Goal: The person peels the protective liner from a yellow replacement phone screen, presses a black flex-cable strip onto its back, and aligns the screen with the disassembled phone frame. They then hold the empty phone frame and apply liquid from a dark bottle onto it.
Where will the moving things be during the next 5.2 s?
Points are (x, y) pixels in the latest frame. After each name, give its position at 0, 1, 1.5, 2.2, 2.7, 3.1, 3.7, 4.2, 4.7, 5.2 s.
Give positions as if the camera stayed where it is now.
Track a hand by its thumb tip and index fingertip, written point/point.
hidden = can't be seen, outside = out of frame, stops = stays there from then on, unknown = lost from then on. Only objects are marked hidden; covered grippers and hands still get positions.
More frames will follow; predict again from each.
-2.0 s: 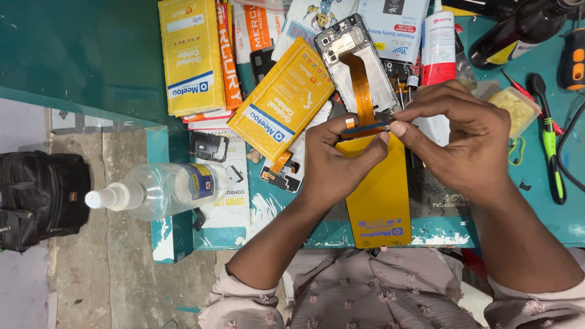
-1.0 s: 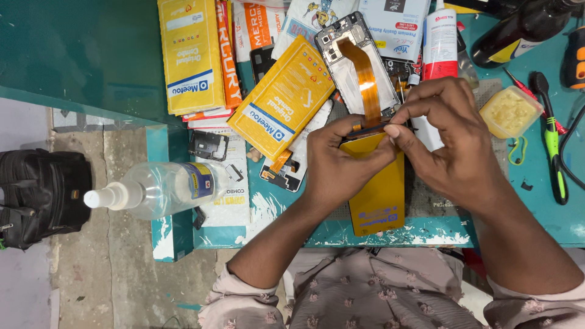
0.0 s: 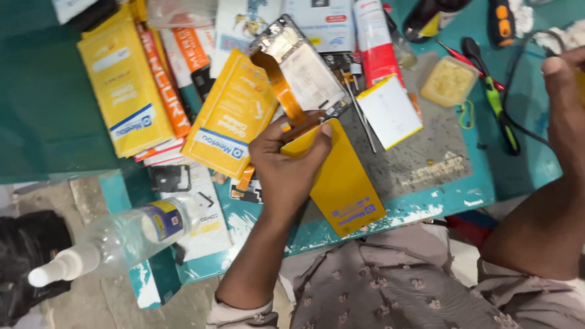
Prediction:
yellow replacement phone screen with flex cable: (338, 176) (341, 157) (350, 143) (361, 166) (353, 153) (354, 163) (355, 160) (356, 162) (366, 167) (372, 171)
left hand: (326, 129)/(319, 118) (321, 107)/(307, 89) (318, 107)/(305, 87) (344, 125)/(322, 93) (358, 137)/(340, 112) (357, 149)/(327, 108) (349, 142)/(321, 141) (340, 148)/(348, 144) (369, 154)/(359, 160) (376, 160)/(367, 163)
right hand: (536, 88)/(545, 83) (340, 148)/(331, 106) (349, 120)/(344, 84) (353, 107)/(350, 91) (368, 103)/(380, 103) (367, 127)/(372, 126) (368, 128)/(376, 119) (369, 119)/(371, 107) (399, 102)/(372, 86) (385, 118)/(376, 121)

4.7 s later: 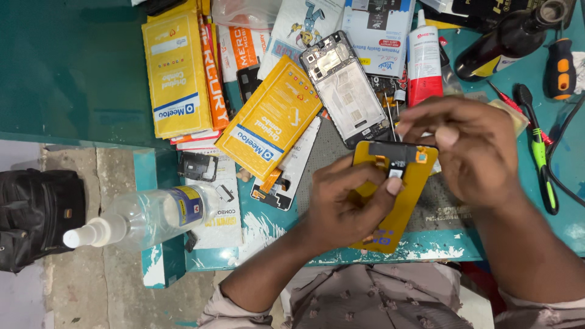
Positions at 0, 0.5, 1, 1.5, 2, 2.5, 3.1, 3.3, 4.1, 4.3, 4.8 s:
yellow replacement phone screen with flex cable: (389, 195) (394, 200) (394, 315) outside outside outside outside outside outside stops
left hand: (395, 183)/(384, 185) (401, 189)/(391, 191) (396, 291)/(388, 294) (404, 315)/(395, 309) (406, 325)/(398, 323) (360, 258)/(367, 253) (376, 263)/(381, 264) (382, 264)/(385, 267) (390, 273)/(388, 275) (390, 274)/(388, 276) (388, 279)/(388, 277)
right hand: (437, 137)/(412, 116) (416, 148)/(407, 150) (386, 236)/(378, 246) (388, 255)/(393, 269) (402, 261)/(392, 267) (397, 259)/(391, 267) (408, 258)/(402, 267) (411, 261)/(404, 269) (419, 271)/(408, 279) (416, 271)/(409, 279) (414, 274)/(403, 281)

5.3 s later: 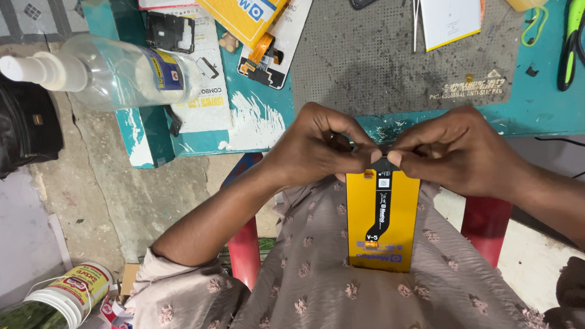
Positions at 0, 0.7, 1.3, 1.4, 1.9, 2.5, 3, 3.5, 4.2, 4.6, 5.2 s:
yellow replacement phone screen with flex cable: (382, 214) (381, 213) (380, 199) (386, 176) (416, 43) (416, 35) (415, 35) (414, 33) (410, 36) stops
left hand: (374, 158)/(373, 154) (371, 165)/(371, 158) (372, 148)/(383, 124) (372, 116)/(382, 85) outside outside outside outside outside outside outside
right hand: (396, 161)/(387, 161) (394, 171)/(381, 160) (396, 157)/(382, 141) (399, 125)/(390, 110) outside outside outside outside outside outside outside

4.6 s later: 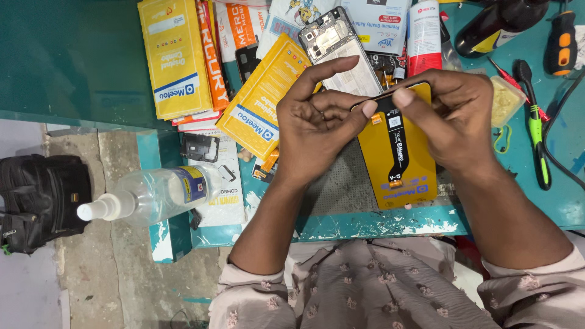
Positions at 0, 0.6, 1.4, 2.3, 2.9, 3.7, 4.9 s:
yellow replacement phone screen with flex cable: (396, 148) (397, 148) (390, 127) (391, 133) (391, 134) (392, 135) (401, 135)
left hand: (369, 111)/(352, 63) (371, 111)/(352, 62) (336, 80)/(351, 88) (345, 96)/(349, 98) (352, 89)/(354, 93) (349, 99)/(352, 91) (329, 127)/(356, 86)
right hand: (401, 96)/(396, 102) (399, 94)/(396, 98) (394, 112)/(384, 88) (390, 122)/(376, 91) (387, 124)/(372, 96) (388, 124)/(373, 96) (402, 122)/(386, 102)

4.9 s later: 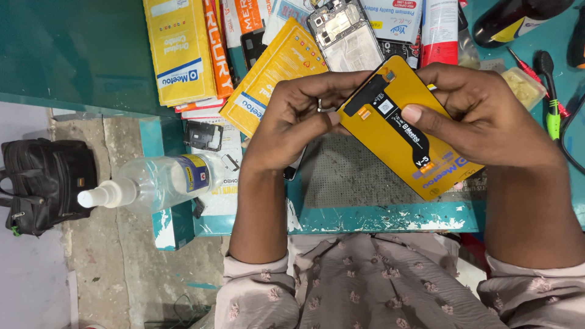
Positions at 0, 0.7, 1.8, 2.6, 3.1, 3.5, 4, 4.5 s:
yellow replacement phone screen with flex cable: (409, 128) (405, 130) (397, 131) (385, 131) (387, 130) (380, 127) (377, 127) (385, 126)
left hand: (335, 118)/(364, 76) (360, 95)/(365, 84) (365, 90)/(360, 88) (367, 88)/(344, 98) (353, 80)/(348, 96) (368, 90)/(348, 95) (387, 119)/(362, 111) (362, 93)/(362, 83)
right hand: (410, 115)/(394, 93) (402, 122)/(386, 92) (391, 124)/(378, 94) (379, 127)/(366, 99) (383, 124)/(370, 97) (383, 122)/(369, 94) (397, 133)/(392, 115) (398, 120)/(391, 93)

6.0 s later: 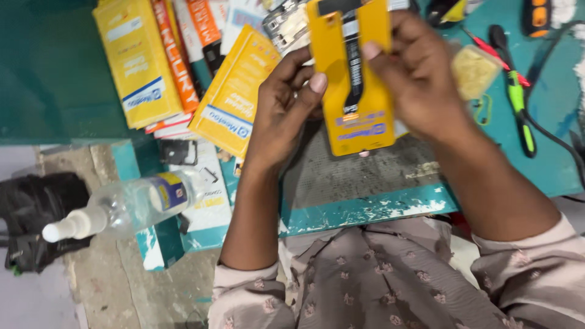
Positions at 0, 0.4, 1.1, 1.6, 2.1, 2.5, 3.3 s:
yellow replacement phone screen with flex cable: (355, 75) (323, 69) (233, 65) (270, 121) (323, 163) (341, 127) (383, 66)
yellow Meetoo padded envelope: (234, 91) (234, 91) (234, 91) (234, 91) (234, 91) (234, 91) (228, 103)
metal tweezers: (364, 87) (364, 87) (364, 87) (371, 103) (372, 69) (377, 54) hidden
left hand: (321, 79)/(323, 51) (298, 71)/(305, 72) (191, 59)/(205, 37) (250, 118)/(247, 95) (309, 152)/(312, 147) (325, 131)/(326, 118) (215, 76)/(193, 71)
right hand: (367, 49)/(366, 37) (351, 52)/(341, 45) (298, 225)/(330, 216) (360, 137)/(380, 125) (386, 100)/(397, 86) (359, 114)/(354, 88) (388, 62)/(385, 48)

